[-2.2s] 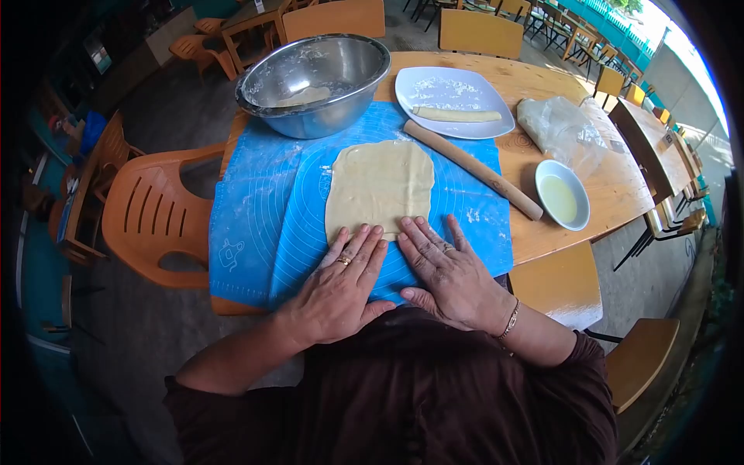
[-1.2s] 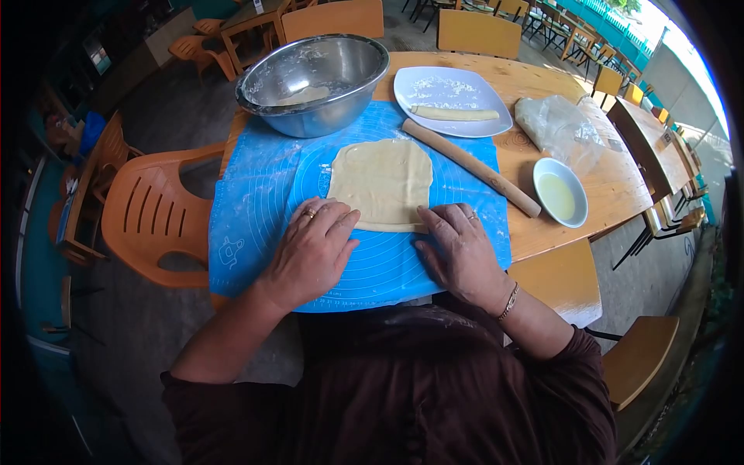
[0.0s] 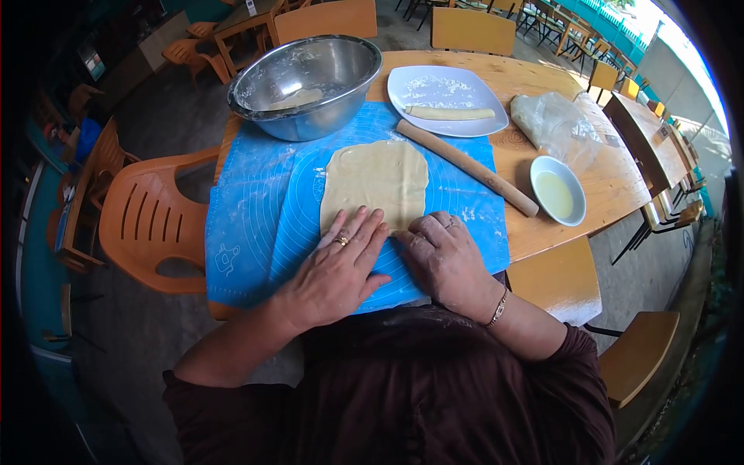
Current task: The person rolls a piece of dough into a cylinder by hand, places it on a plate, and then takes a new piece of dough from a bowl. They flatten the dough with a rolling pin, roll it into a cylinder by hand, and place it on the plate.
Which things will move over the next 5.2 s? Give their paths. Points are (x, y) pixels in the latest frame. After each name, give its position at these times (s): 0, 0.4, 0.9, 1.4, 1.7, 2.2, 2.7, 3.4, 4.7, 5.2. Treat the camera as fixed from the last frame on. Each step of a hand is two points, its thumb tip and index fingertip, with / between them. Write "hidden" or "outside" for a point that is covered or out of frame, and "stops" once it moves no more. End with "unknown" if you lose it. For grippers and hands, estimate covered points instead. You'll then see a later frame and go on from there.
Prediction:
pale dough sheet/roll: (374, 191) (374, 185) (375, 184) (376, 181) (376, 176) (376, 172) (376, 166) (378, 162) stops
left hand: (380, 277)/(380, 227) (390, 274)/(379, 204) (391, 288)/(373, 214) (387, 278)/(367, 205) unknown
right hand: (414, 257)/(403, 233) (389, 262)/(391, 218) (387, 270)/(395, 220) (393, 265)/(405, 213) (394, 236)/(408, 187) (392, 231)/(401, 182) (393, 214)/(399, 173) (389, 215)/(391, 177) (392, 198)/(388, 184) (389, 206)/(387, 172)

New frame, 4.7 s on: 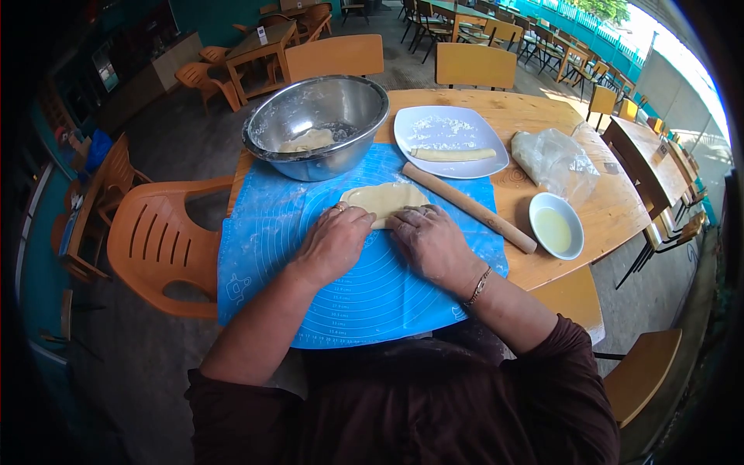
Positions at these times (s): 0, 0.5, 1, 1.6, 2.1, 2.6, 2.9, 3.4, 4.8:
left hand: (366, 233)/(372, 217) (375, 242)/(382, 214) (363, 226)/(371, 211) (366, 220)/(368, 204) (366, 221)/(364, 204) (364, 217)/(362, 197) (354, 222)/(354, 202) (356, 214)/(356, 195) (357, 219)/(361, 201)
right hand: (398, 240)/(394, 226) (394, 246)/(393, 214) (396, 227)/(389, 215) (397, 221)/(392, 207) (403, 220)/(405, 209) (404, 220)/(406, 208) (408, 222)/(411, 208) (408, 215)/(413, 204) (405, 210)/(405, 201)

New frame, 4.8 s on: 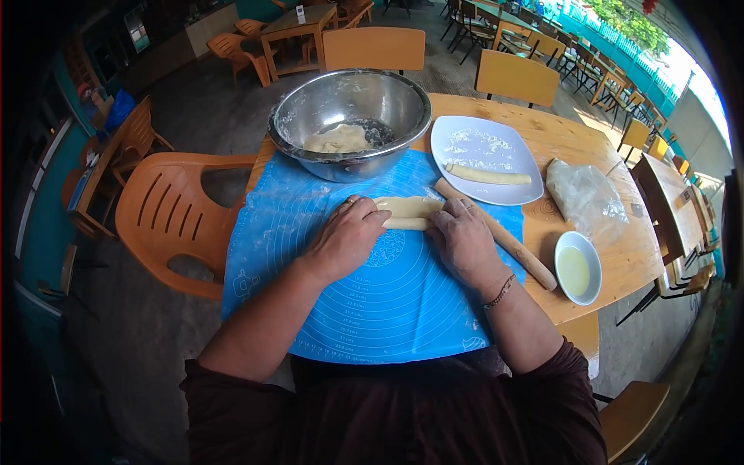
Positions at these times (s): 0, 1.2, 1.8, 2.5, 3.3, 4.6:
pale dough sheet/roll: (407, 214) (419, 189) (416, 234) (410, 268) (409, 271) (409, 278)
left hand: (381, 231)/(389, 214) (396, 193)/(400, 177) (382, 250)/(388, 236) (376, 291)/(384, 274) (388, 304)/(395, 286) (363, 306)/(362, 289)
right hand: (432, 230)/(433, 219) (454, 170)/(449, 163) (450, 247)/(443, 232) (448, 283)/(445, 268) (436, 302)/(425, 281) (462, 303)/(465, 284)

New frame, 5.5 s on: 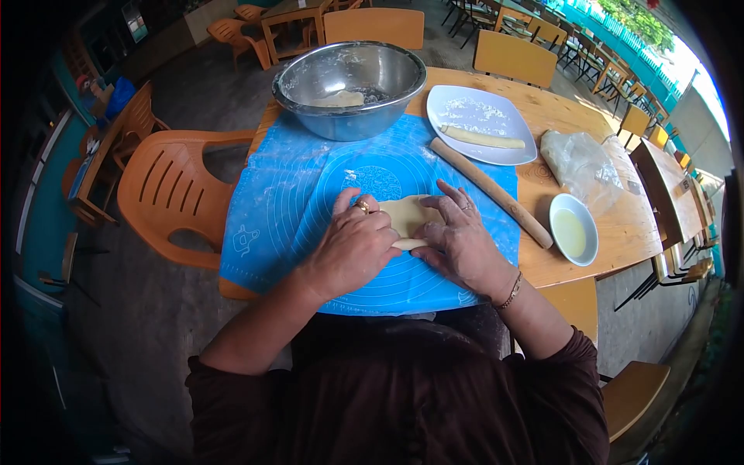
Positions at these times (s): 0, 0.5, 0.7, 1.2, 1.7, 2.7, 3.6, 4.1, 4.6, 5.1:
pale dough sheet/roll: (407, 224) (408, 227) (401, 225) (404, 227) (407, 228) (404, 223) (409, 211) (407, 210) (410, 202) (412, 189)
left hand: (396, 257)/(394, 242) (378, 255)/(373, 237) (390, 256)/(391, 241) (359, 252)/(355, 234) (357, 259)/(355, 244) (417, 312)/(408, 250) (420, 278)/(397, 212) (421, 285)/(400, 221) (400, 220)/(398, 185) (396, 203)/(400, 186)
right hand: (421, 253)/(421, 235) (448, 253)/(445, 228) (412, 257)/(408, 232) (452, 251)/(453, 226) (460, 256)/(454, 235) (432, 289)/(431, 250) (428, 246)/(429, 210) (435, 255)/(432, 219) (433, 211)/(428, 183) (429, 196)/(416, 167)

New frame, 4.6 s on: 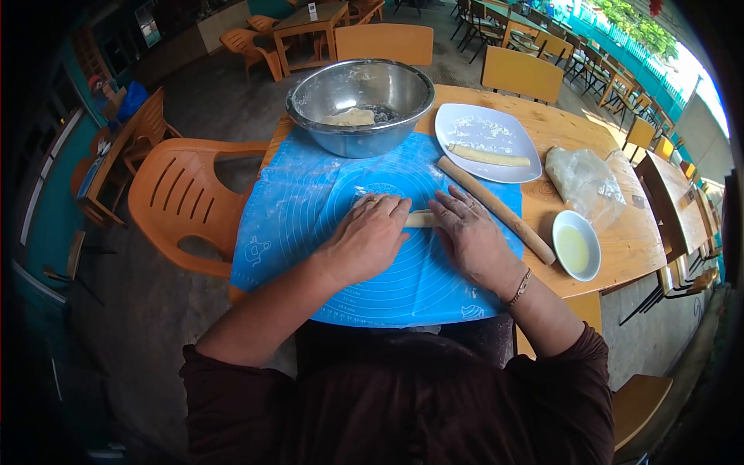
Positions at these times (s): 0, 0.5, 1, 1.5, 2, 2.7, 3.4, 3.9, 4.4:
pale dough sheet/roll: (417, 219) (420, 206) (416, 206) (406, 215) (390, 216) (408, 211) (416, 219) (412, 215) (407, 210)
left hand: (407, 236)/(406, 202) (403, 219)/(408, 203) (404, 212)/(412, 196) (386, 230)/(393, 207) (368, 226)/(368, 219) (396, 219)/(400, 208) (404, 224)/(411, 212) (404, 218)/(411, 187) (394, 224)/(393, 194)
right hand: (439, 228)/(435, 200) (436, 214)/(424, 185) (433, 215)/(422, 200) (437, 202)/(437, 198) (419, 223)/(405, 199) (427, 221)/(417, 202) (431, 216)/(433, 215) (418, 228)/(410, 200) (423, 219)/(414, 199)

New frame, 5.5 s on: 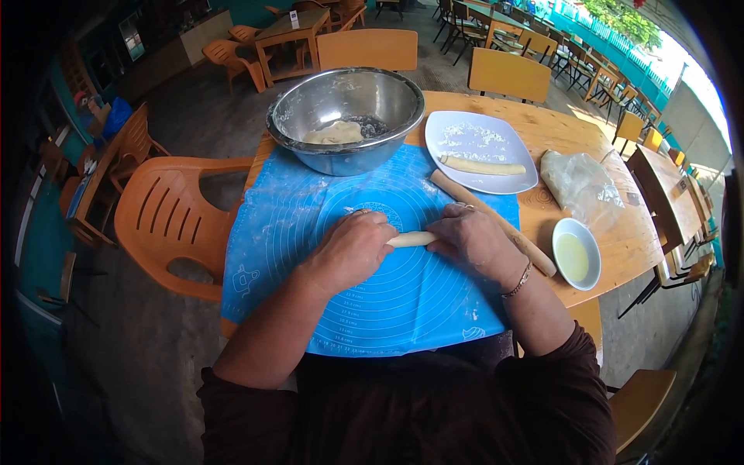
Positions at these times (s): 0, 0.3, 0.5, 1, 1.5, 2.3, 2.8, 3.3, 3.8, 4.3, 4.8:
pale dough sheet/roll: (407, 239) (412, 239) (416, 237) (428, 236) (413, 235) (405, 238) (393, 239) (368, 236) (401, 238) (411, 266) (423, 267)
left hand: (388, 249)/(394, 236) (391, 249)/(398, 228) (421, 252)/(426, 237) (421, 245)/(425, 225) (382, 249)/(383, 229) (377, 250)/(380, 233) (354, 256)/(352, 238) (347, 247)/(351, 228) (374, 249)/(380, 227) (373, 276)/(373, 259) (411, 280)/(410, 240)
right hand: (435, 247)/(433, 236) (455, 247)/(448, 228) (436, 240)/(432, 228) (454, 228)/(450, 220) (459, 241)/(450, 226) (448, 236)/(442, 230) (430, 242)/(423, 227) (370, 246)/(364, 224) (440, 248)/(435, 230) (469, 247)/(463, 231) (452, 284)/(446, 256)

